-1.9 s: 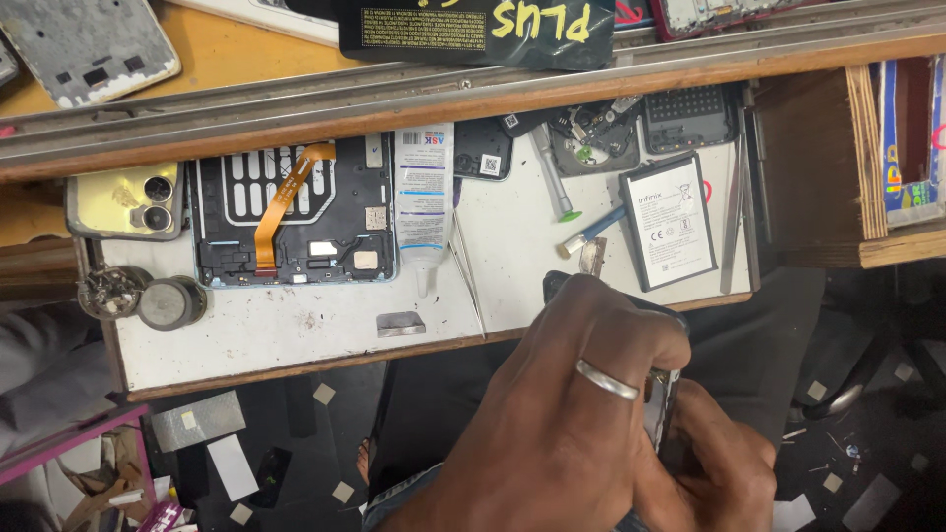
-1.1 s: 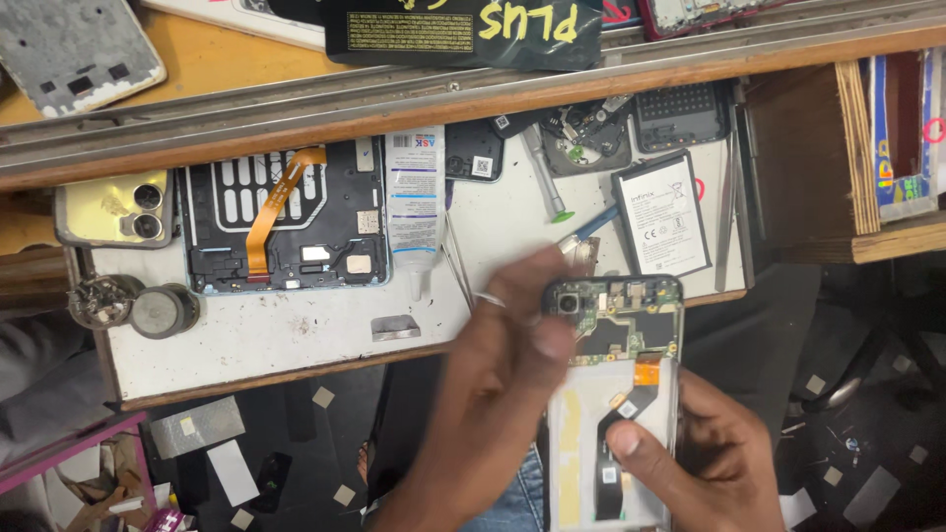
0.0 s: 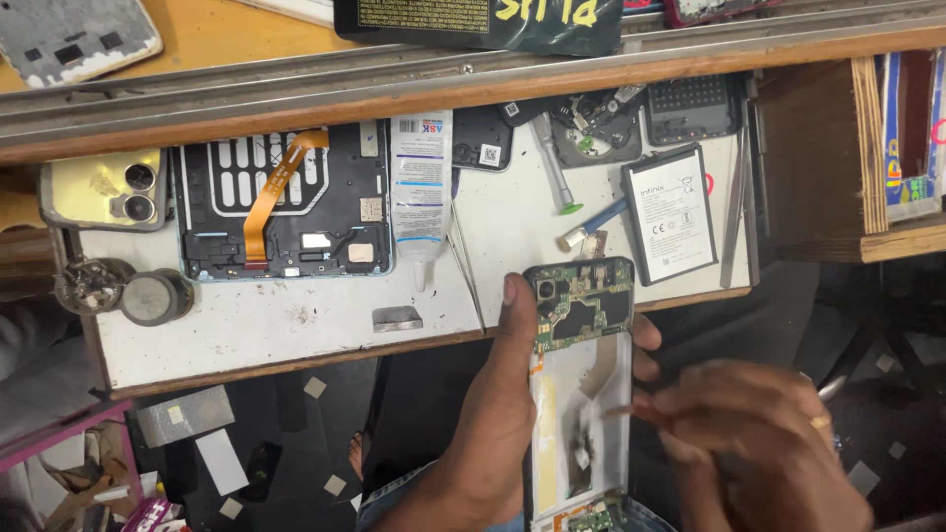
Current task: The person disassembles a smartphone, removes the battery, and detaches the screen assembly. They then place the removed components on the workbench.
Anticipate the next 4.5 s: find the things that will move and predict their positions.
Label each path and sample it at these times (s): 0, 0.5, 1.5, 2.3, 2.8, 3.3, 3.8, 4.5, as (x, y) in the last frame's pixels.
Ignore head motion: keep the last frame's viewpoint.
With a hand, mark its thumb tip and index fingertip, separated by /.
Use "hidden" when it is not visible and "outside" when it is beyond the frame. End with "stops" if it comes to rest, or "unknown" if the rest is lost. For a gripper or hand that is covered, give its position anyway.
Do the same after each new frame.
smartphone frame with exposed motherboard: (581, 396) (584, 392) (600, 374) (608, 374) (617, 374) (680, 365) (717, 358) (553, 360)
LCD screen with green backing film: hidden (534, 420) (553, 388) (556, 373) (554, 379) (602, 392) (612, 368) hidden
small green circuit board: (591, 519) (619, 526) (666, 493) (669, 493) (671, 497) hidden hidden (636, 474)
left hand: (507, 281)/(634, 317) (505, 265)/(628, 279) (542, 281)/(606, 259) (568, 315)/(600, 304) (584, 304)/(604, 304) (677, 316)/(669, 302) (677, 349)/(668, 310) (433, 272)/(585, 252)
right hand: (674, 426)/(691, 438) (790, 473)/(797, 443) (624, 492)/(673, 373) (626, 490)/(684, 376) (636, 501)/(669, 378) (736, 493)/(680, 389) (712, 505)/(689, 376) (683, 486)/(713, 376)

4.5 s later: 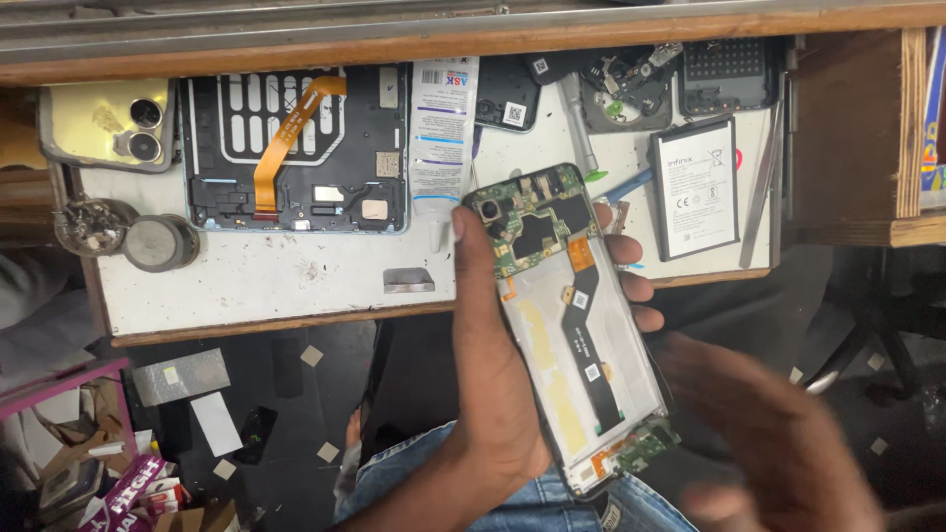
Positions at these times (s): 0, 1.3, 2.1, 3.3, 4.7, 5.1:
smartphone frame with exposed motherboard: (566, 328) (660, 481) (663, 495) (656, 489) (654, 483) (652, 481)
small green circuit board: (646, 445) (717, 376) (706, 418) (699, 405) (686, 382) (683, 382)
left hand: (448, 231)/(605, 221) (609, 451)/(604, 427) (695, 438)/(695, 421) (677, 418)/(678, 413) (677, 405)/(695, 386) (661, 405)/(674, 389)
right hand: (690, 460)/(724, 356) (750, 385)/(719, 350) (721, 425)/(713, 393) (709, 411)/(704, 374) (712, 396)/(703, 360) (712, 394)/(701, 361)

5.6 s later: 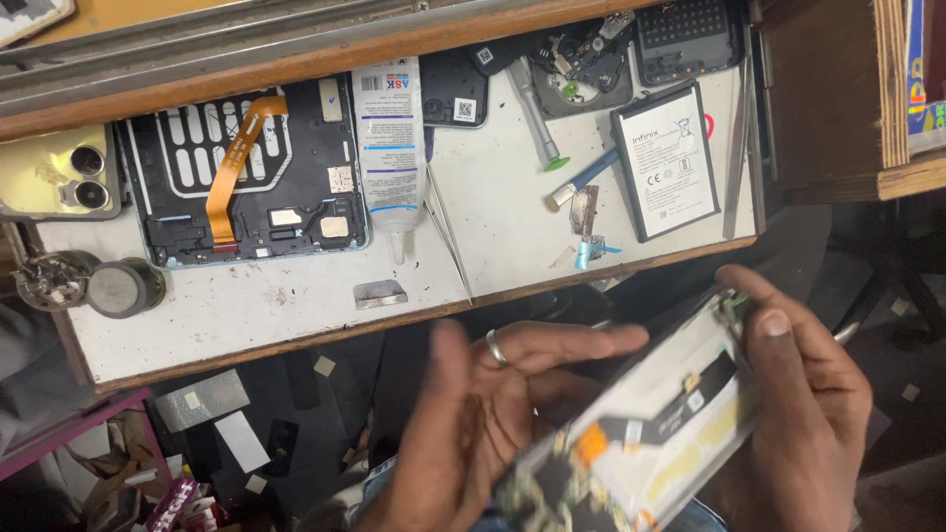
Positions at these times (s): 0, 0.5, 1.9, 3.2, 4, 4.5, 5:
smartphone frame with exposed motherboard: (636, 432) (531, 314) (581, 297) (552, 316) (556, 309) (547, 311) (539, 310)
LCD screen with green backing film: hidden hidden (515, 305) (514, 359) (477, 312) (490, 329) (543, 423)
small green circuit board: (730, 312) (666, 341) (654, 401) (635, 405) (630, 396) (645, 402) (643, 408)
left hand: (454, 323)/(619, 347) (300, 315)/(497, 209) (531, 268)/(552, 209) (381, 257)/(537, 212) (494, 248)/(554, 215) (382, 267)/(527, 216) (388, 286)/(489, 220)
right hand: (766, 313)/(727, 280) (676, 349)/(664, 313) (599, 443)/(659, 300) (655, 432)/(665, 345) (612, 458)/(665, 319) (620, 453)/(684, 322) (608, 459)/(687, 318)

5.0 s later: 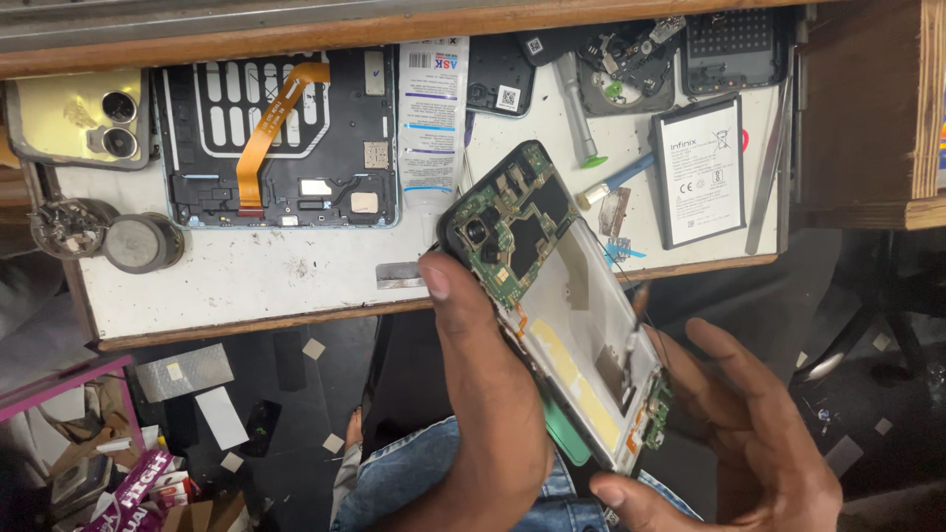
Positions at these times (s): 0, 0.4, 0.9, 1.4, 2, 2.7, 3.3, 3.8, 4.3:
smartphone frame with exposed motherboard: (559, 307) (582, 306) (585, 313) (578, 312) (556, 310) (574, 292) (703, 264) (781, 242) (762, 227)
LCD screen with green backing film: (556, 420) (527, 350) (533, 367) (556, 403) (566, 430) (566, 396) (576, 380) (565, 376) (517, 334)
small green circuit board: (656, 414) (680, 421) (683, 420) (680, 419) (668, 410) (678, 388) (767, 382) hidden hidden
left hand: (416, 266)/(515, 213) (430, 248)/(530, 214) (453, 266)/(574, 243) (475, 279)/(579, 253) (502, 287)/(616, 272) (508, 293)/(612, 279) (491, 267)/(642, 291) (483, 255)/(652, 312) (436, 234)/(574, 257)
right hand: (613, 462)/(701, 330) (642, 445)/(728, 333) (739, 419)/(728, 331) (761, 419)/(723, 327) (756, 402)/(711, 323) (756, 392)/(717, 312) (798, 394)/(799, 295) (815, 370)/(835, 278) (770, 364)/(832, 266)

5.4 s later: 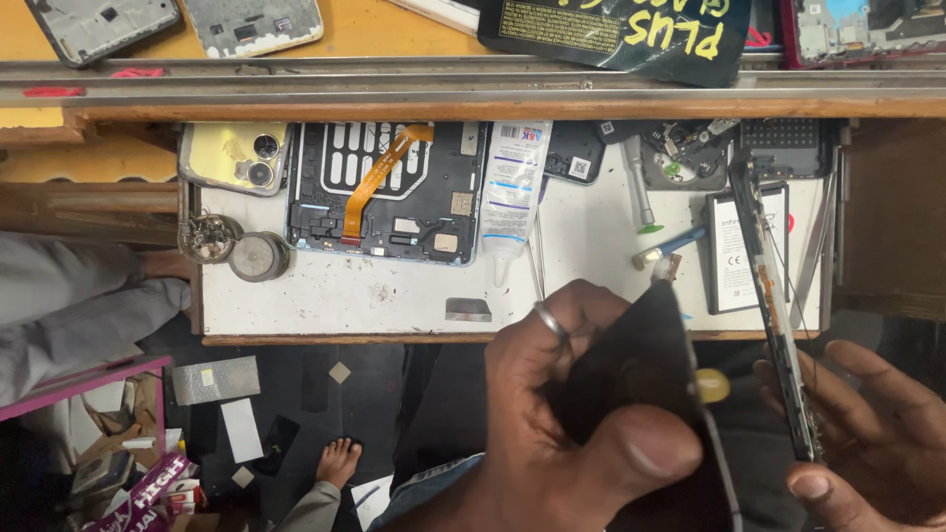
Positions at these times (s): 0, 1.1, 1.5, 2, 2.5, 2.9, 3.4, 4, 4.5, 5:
smartphone frame with exposed motherboard: (773, 310) (717, 310) (705, 320) (685, 321) (648, 333) (574, 348) (642, 370) (660, 372) (571, 365) (560, 378)
LCD screen with green backing film: (650, 436) (454, 281) (465, 209) (446, 194) (453, 198) stops
small green circuit board: hidden hidden hidden hidden hidden (653, 453) hidden hidden (658, 446) (695, 476)
left hand: (635, 409)/(639, 355) (436, 242)/(452, 237) (434, 183)/(430, 161) (398, 162)/(406, 145) (392, 220)/(422, 208) (455, 306)/(616, 276) (647, 354)/(648, 298) (544, 204)/(703, 237) (457, 180)/(585, 192) (434, 222)/(565, 236)
right hand: (798, 454)/(851, 358) (779, 355)/(741, 334) (784, 402)/(765, 353) (722, 425)/(778, 359) (681, 452)/(739, 369) (658, 437)/(655, 390) (657, 398)/(616, 381) (807, 447)/(641, 371) (677, 475)/(637, 421) (682, 490)/(674, 451)

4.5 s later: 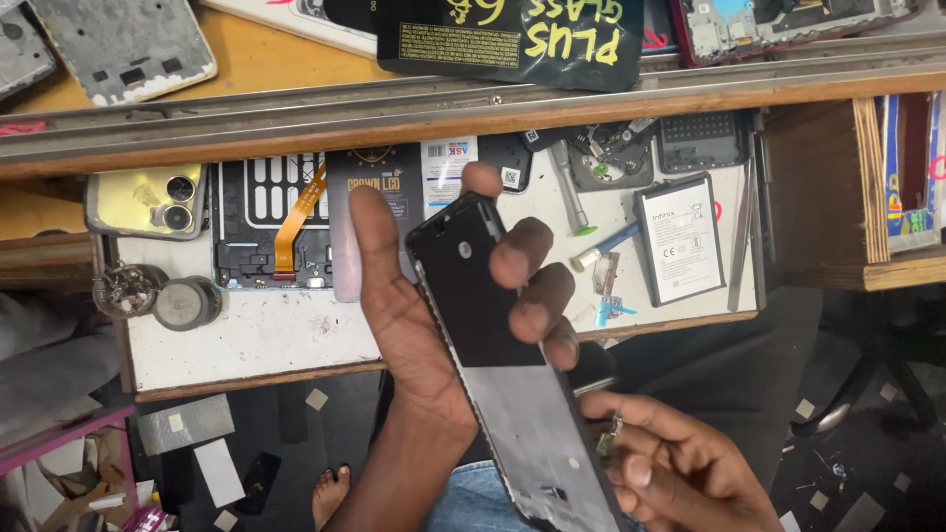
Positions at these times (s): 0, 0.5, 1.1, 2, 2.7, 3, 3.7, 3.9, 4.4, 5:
smartphone frame with exposed motherboard: (506, 372) (489, 389) (476, 380) (431, 395) (444, 402) (432, 407) (404, 411) (409, 410) (443, 411) (462, 412)
white-labelled phone battery: (680, 239) (680, 239) (680, 239) (680, 239) (688, 239) (692, 248) (518, 267) stops
small green circuit board: (609, 437) (634, 468) (647, 521) (573, 283) (561, 271) stops
left hand: (375, 196)/(491, 198) (352, 242)/(467, 248) (328, 224)/(438, 219) (243, 232)/(403, 222) (292, 263)/(450, 255) (282, 271)/(442, 260) (252, 279)/(406, 261) (254, 276)/(409, 263) (305, 271)/(463, 264) (326, 272)/(483, 268)
right hand: (639, 460)/(599, 411) (640, 476)/(629, 439) (649, 521)/(655, 513) (591, 304)/(589, 283) (659, 275)/(738, 219) (690, 249)/(714, 238) (552, 311)/(555, 256) (559, 312)/(564, 281) (707, 276)/(717, 252) (637, 297)/(637, 259)

